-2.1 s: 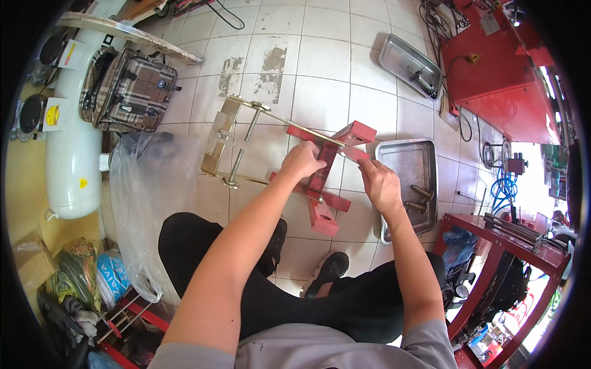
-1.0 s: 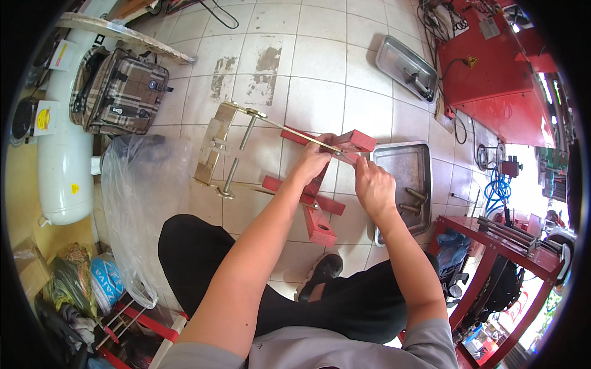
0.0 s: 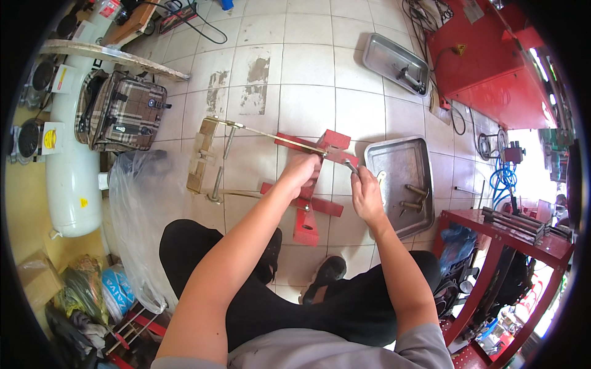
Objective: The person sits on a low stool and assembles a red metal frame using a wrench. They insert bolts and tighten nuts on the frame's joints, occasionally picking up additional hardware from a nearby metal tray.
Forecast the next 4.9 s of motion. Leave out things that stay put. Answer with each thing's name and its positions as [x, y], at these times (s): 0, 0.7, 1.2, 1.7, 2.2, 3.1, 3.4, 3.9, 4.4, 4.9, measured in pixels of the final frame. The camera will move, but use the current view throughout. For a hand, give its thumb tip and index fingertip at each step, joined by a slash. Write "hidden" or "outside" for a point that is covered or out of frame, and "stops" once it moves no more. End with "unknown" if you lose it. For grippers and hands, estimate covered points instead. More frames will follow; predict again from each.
red metal frame with brass-colored bracket: [307, 183] [313, 183] [309, 176] [304, 175] [299, 225] [307, 237] [307, 246] [307, 246] [304, 242] [305, 237]
silver wrench: [352, 168] [341, 170] [344, 165] [347, 187] [308, 197] [309, 257] [339, 246] [348, 245] [331, 223] [332, 217]
red plastic stool: hidden hidden hidden [277, 290] outside outside outside stops
left hand: [319, 156]/[322, 158] [321, 160]/[318, 156] [304, 227]/[307, 221] [273, 258]/[276, 250] outside [260, 363]/[259, 361] outside/[268, 364] [287, 348]/[286, 332] [294, 214]/[292, 205] [292, 220]/[290, 209]
right hand: [357, 174]/[359, 175] [339, 180]/[342, 181] [324, 163]/[323, 171] [335, 189]/[320, 193] [304, 203]/[293, 209] [302, 269]/[294, 266] [333, 257]/[337, 255] [355, 255]/[358, 253] [339, 233]/[342, 229] [336, 227]/[340, 223]

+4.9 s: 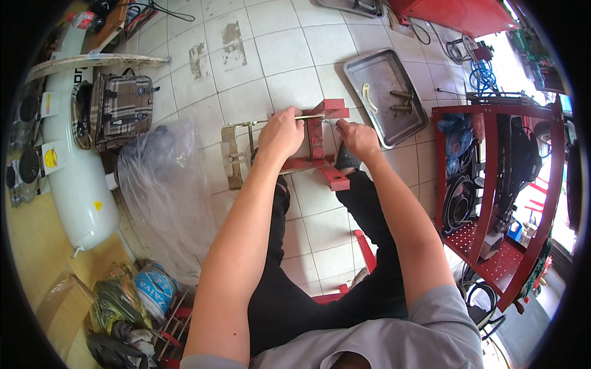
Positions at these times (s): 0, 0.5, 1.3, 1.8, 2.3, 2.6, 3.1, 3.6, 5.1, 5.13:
left hand: [300, 120]/[295, 115] [310, 127]/[303, 121] [318, 135]/[309, 129] [310, 133]/[300, 128] [311, 135]/[303, 130] [318, 137]/[305, 130] [319, 140]/[304, 130] [316, 131]/[309, 126] [233, 136]/[231, 150] [232, 137]/[230, 150]
right hand: [340, 129]/[342, 126] [344, 122]/[348, 121] [333, 128]/[329, 123] [325, 118]/[327, 125] [324, 118]/[320, 121] [320, 119]/[322, 122] [325, 119]/[324, 121] [321, 119]/[322, 122] [329, 121]/[330, 127] [332, 123]/[333, 129]

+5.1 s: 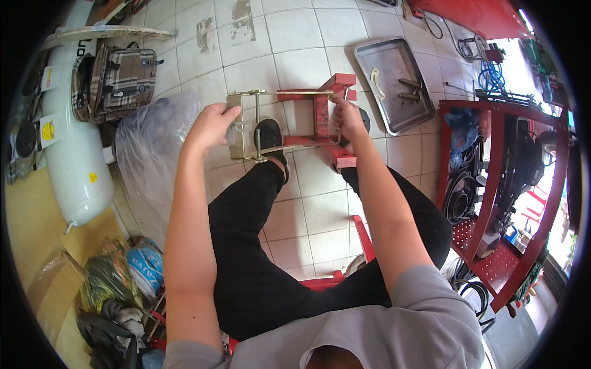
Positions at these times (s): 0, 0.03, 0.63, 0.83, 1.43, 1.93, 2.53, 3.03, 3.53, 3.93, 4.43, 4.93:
red metal frame with brass-colored bracket: [321, 118] [319, 118] [321, 119] [320, 118] [322, 116] [324, 116] [319, 116] [315, 120] [312, 122] [298, 128] [297, 142] [297, 138]
silver wrench: [345, 96] [343, 97] [341, 99] [340, 99] [339, 100] [337, 105] [334, 112] [344, 100] [336, 99] [325, 93] [338, 92] [343, 93]
left hand: [239, 106]/[235, 121] [238, 107]/[234, 121] [241, 105]/[234, 118] [242, 104]/[233, 119] [241, 106]/[229, 123] [238, 106]/[229, 122] [244, 105]/[234, 121] [246, 104]/[236, 117] [249, 102]/[238, 119] [259, 100]/[247, 114] [255, 102]/[263, 98] [259, 102]/[263, 99]
right hand: [337, 101]/[338, 107] [340, 103]/[341, 109] [354, 105]/[353, 101] [354, 104]/[353, 102] [339, 102]/[341, 99] [330, 102]/[334, 105] [337, 113]/[339, 108] [360, 110]/[363, 108] [352, 110]/[353, 113] [343, 102]/[344, 103] [344, 82]/[343, 76] [354, 90]/[354, 86]

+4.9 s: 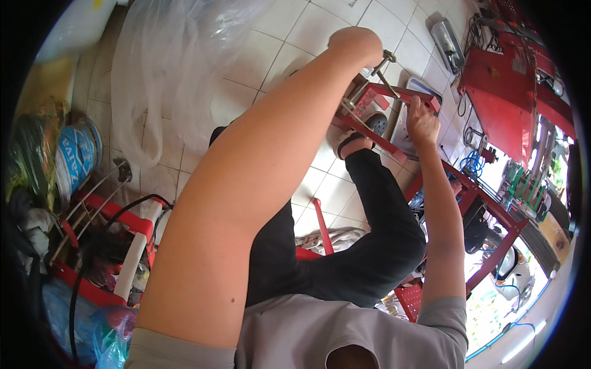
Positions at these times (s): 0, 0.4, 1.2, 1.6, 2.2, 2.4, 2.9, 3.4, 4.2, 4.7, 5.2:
silver wrench: [403, 101] [408, 111] [400, 112] [401, 114] [369, 119] [379, 118] [367, 112] [368, 112] [400, 148] [374, 133] [371, 133]
left hand: [362, 57]/[360, 56] [366, 56]/[347, 55] [352, 51]/[327, 47] [352, 51]/[326, 47] [363, 38]/[346, 52] [361, 37]/[344, 50] [367, 37]/[349, 52] [366, 34]/[352, 50] [405, 62]/[389, 55] [352, 179]/[342, 167] [358, 182]/[349, 171]
right hand: [412, 106]/[415, 104] [413, 115]/[421, 121] [405, 123]/[411, 127] [405, 121]/[408, 125] [385, 128]/[383, 120] [377, 131]/[377, 131] [360, 125]/[357, 123] [360, 126]/[358, 125] [402, 156]/[399, 155] [384, 141]/[383, 139] [380, 143]/[384, 146]

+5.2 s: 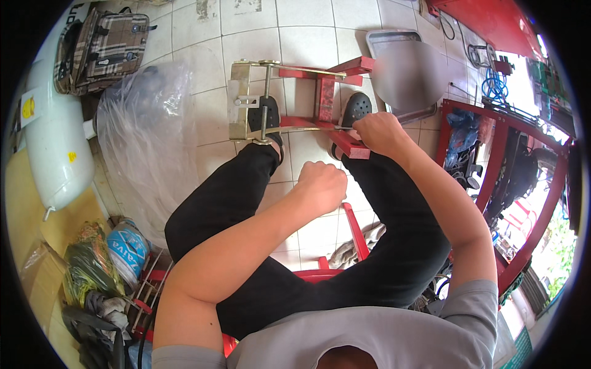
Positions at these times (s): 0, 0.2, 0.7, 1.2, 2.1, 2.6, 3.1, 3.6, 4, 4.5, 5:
silver wrench: [345, 128] [346, 128] [346, 128] [346, 128] [345, 128] [342, 128] [340, 125] [339, 122] [347, 107] [356, 89] [361, 82]
right hand: [360, 134]/[367, 135] [362, 134]/[368, 134] [365, 135]/[367, 132] [349, 137]/[348, 135] [361, 135]/[361, 130] [358, 131]/[356, 131] [348, 131]/[348, 130] [350, 130]/[352, 132] [349, 127]/[351, 126] [376, 100]/[376, 98] [382, 94]/[375, 86]

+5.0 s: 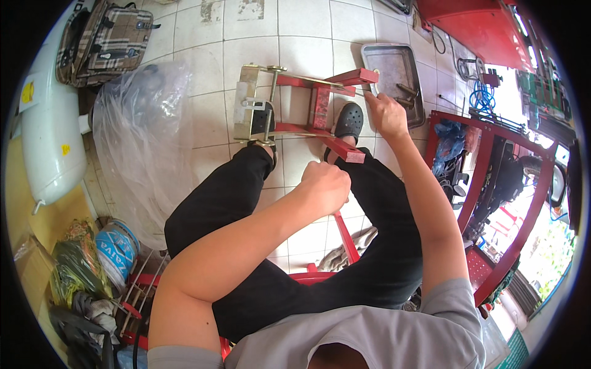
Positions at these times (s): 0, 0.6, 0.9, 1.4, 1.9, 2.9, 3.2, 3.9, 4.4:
silver wrench: [356, 92] [360, 95] [362, 92] [356, 90] [347, 86] [351, 94] [352, 95] [348, 98] [343, 94]
left hand: [343, 202]/[330, 191] [343, 201]/[330, 190] [345, 205]/[333, 193] [346, 206]/[334, 193] [346, 204]/[334, 192] [340, 205]/[327, 193] [341, 206]/[329, 193] [338, 213]/[327, 201] [296, 82]/[289, 85]
right hand: [375, 104]/[369, 97] [369, 101]/[371, 98] [371, 99]/[377, 101] [373, 97]/[373, 98] [362, 98]/[361, 94] [362, 104]/[369, 105] [359, 100]/[366, 101] [354, 104]/[362, 106] [352, 100]/[356, 101]

